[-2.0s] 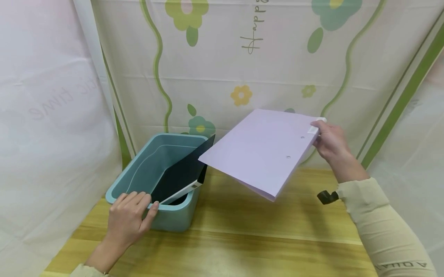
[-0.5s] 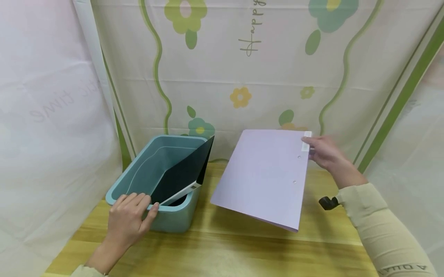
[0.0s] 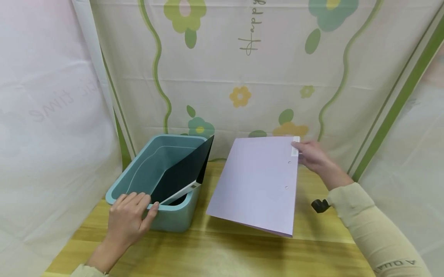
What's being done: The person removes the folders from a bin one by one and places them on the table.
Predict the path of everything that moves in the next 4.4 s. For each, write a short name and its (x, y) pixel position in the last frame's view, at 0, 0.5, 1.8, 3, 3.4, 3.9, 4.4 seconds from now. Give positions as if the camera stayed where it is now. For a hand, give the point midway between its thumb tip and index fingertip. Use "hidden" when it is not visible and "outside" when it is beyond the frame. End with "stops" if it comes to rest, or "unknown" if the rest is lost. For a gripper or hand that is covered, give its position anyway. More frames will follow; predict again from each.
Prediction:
lavender folder: (258, 180) (252, 187) (243, 193) (235, 199) (233, 200) (233, 202) (232, 204)
right hand: (291, 145) (283, 151) (270, 156) (261, 161) (260, 163) (258, 165) (258, 167)

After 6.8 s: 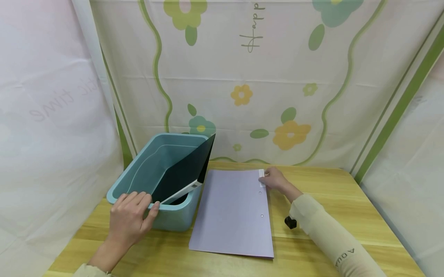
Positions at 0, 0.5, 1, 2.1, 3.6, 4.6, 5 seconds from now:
right hand: (264, 178) (263, 180) (263, 179) (260, 187) (235, 178) (216, 177) (207, 178)

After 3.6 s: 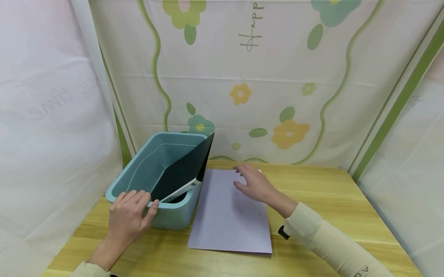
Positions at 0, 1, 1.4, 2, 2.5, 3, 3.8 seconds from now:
right hand: (233, 177) (215, 176) (206, 176) (194, 173) (186, 168) (180, 165) (179, 161)

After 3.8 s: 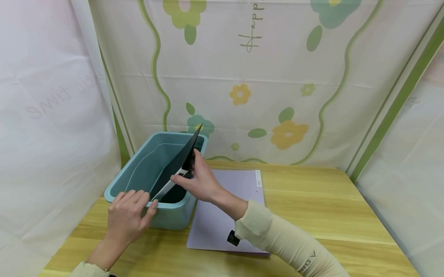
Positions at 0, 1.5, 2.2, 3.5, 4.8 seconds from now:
black folder with white spine: (177, 168) (176, 162) (177, 159) (179, 158) (184, 154)
right hand: (178, 161) (180, 154) (174, 156) (186, 153) (198, 148)

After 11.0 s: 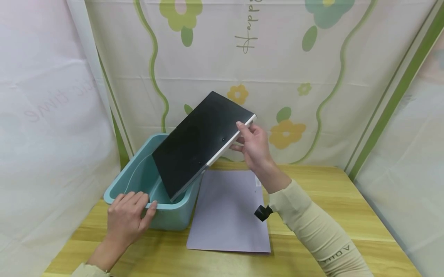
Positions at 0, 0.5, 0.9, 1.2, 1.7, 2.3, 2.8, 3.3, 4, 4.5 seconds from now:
black folder with white spine: (201, 143) (203, 143) (204, 143) (207, 143) (212, 142) (215, 144) (222, 145) (225, 145) (230, 145) (234, 145)
right hand: (236, 120) (238, 119) (241, 117) (244, 118) (249, 117) (254, 118) (260, 119) (264, 120) (269, 119) (272, 117)

